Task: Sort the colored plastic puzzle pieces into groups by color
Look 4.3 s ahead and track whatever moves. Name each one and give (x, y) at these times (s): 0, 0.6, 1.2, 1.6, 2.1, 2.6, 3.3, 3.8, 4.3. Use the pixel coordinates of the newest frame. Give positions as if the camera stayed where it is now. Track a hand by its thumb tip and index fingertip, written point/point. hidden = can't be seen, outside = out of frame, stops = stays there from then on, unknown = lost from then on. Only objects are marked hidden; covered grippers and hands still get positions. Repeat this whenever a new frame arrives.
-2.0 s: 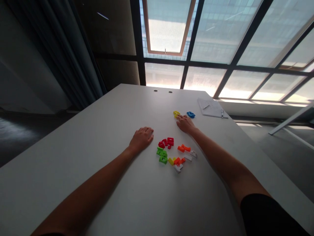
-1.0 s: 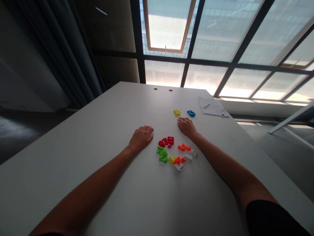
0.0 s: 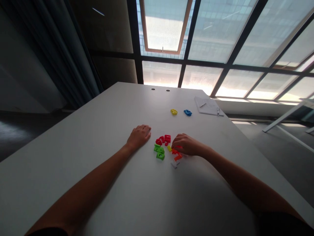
yellow plastic puzzle piece: (170, 149) (172, 132) (171, 119) (172, 116) stops
red plastic puzzle piece: (167, 138) (167, 138) (167, 138) (167, 138) (167, 138) (167, 138) (167, 138) (167, 138) (178, 127)
right hand: (174, 149)/(171, 152) (175, 133)/(173, 134) (174, 119)/(172, 120) (175, 116)/(173, 117) (176, 116)/(174, 113) (177, 119)/(175, 114) (182, 143)/(178, 142) (171, 139)/(167, 138) (180, 130)/(177, 129)

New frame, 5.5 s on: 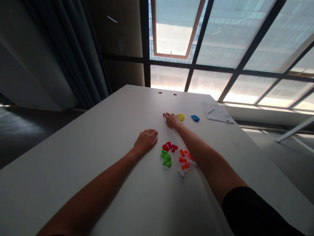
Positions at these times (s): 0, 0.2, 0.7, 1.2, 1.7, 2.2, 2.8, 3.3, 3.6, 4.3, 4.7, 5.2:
red plastic puzzle piece: (174, 148) (174, 148) (174, 149) (172, 129) (167, 119) stops
red plastic puzzle piece: (169, 145) (169, 145) (169, 145) (169, 145) (169, 145) (169, 145) (169, 145) (169, 144) (171, 137) (163, 122) (163, 120) (163, 124)
right hand: (168, 120)/(163, 115) (169, 124)/(166, 116) (176, 149)/(172, 150) (175, 132)/(170, 131) (170, 122)/(167, 123) (169, 121)/(165, 117) (172, 129)/(168, 129) (171, 144)/(167, 145) (174, 135)/(171, 136) (167, 121)/(164, 123) (166, 121)/(162, 121) (167, 123)/(162, 119)

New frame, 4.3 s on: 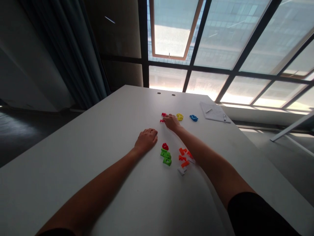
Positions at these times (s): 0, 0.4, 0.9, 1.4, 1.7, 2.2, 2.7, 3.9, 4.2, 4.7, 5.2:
red plastic puzzle piece: (165, 146) (165, 146) (165, 146) (165, 146) (165, 146) (165, 146) (165, 146) (166, 120) stops
left hand: (155, 136)/(157, 134) (155, 136)/(157, 134) (155, 135)/(157, 131) (160, 121)/(161, 120) (161, 118)/(161, 117) (162, 118)/(162, 114) (158, 133)/(161, 131) (168, 125)/(165, 120) (167, 125)/(165, 118) (167, 125)/(165, 121) (167, 125)/(166, 121)
right hand: (166, 120)/(164, 122) (166, 120)/(162, 120) (166, 122)/(161, 119) (193, 136)/(189, 136) (191, 136)/(187, 136) stops

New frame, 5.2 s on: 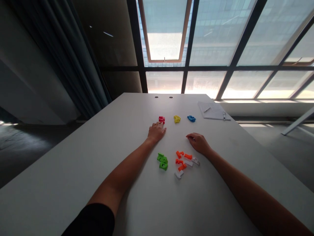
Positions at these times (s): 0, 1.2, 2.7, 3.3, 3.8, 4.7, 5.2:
green plastic puzzle piece: (161, 155) (161, 155) (181, 135) (178, 138) (165, 130) (162, 128) (162, 128)
green plastic puzzle piece: (160, 159) (160, 159) (160, 159) (160, 159) (160, 159) (176, 147) (160, 136)
left hand: (165, 127)/(164, 123) (164, 128)/(163, 126) (153, 147)/(156, 146) stops
right hand: (190, 138)/(185, 138) (190, 137)/(185, 138) (182, 136)/(179, 136) (180, 138)/(178, 140) (167, 130)/(164, 131) (178, 145)/(176, 147) (163, 137)/(161, 139)

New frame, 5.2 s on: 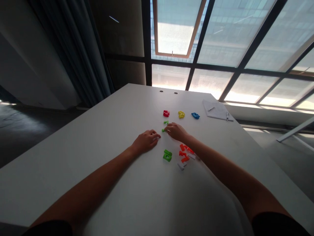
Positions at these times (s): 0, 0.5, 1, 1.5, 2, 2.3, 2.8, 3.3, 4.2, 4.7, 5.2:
green plastic puzzle piece: (164, 130) (163, 124) stops
green plastic puzzle piece: (168, 153) (168, 153) (168, 153) (168, 153) (167, 153) (167, 147) (165, 128) (165, 125) stops
left hand: (157, 140)/(160, 139) (157, 140)/(160, 139) (156, 140)/(160, 139) (156, 140)/(160, 139) (165, 151)/(168, 152) (164, 147)/(166, 147) (163, 128)/(165, 128) (163, 125)/(165, 122) (164, 125)/(165, 123) (164, 125)/(167, 120) (164, 145)/(168, 145)
right hand: (167, 131)/(164, 133) (165, 128)/(164, 127) (165, 127)/(164, 124) (178, 133)/(175, 130) (195, 138)/(191, 139) stops

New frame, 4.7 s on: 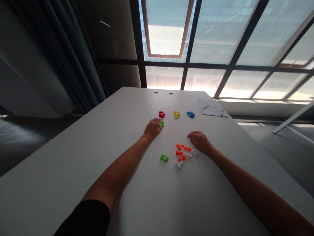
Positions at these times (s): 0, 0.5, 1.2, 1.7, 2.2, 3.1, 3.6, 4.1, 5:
green plastic puzzle piece: (164, 158) (164, 158) (154, 136) (154, 120) (159, 122) (160, 123) stops
left hand: (160, 126)/(163, 121) (160, 146)/(164, 146) (153, 138)/(155, 138) (152, 122)/(154, 119) (157, 121)/(160, 120) (160, 128)/(161, 125) stops

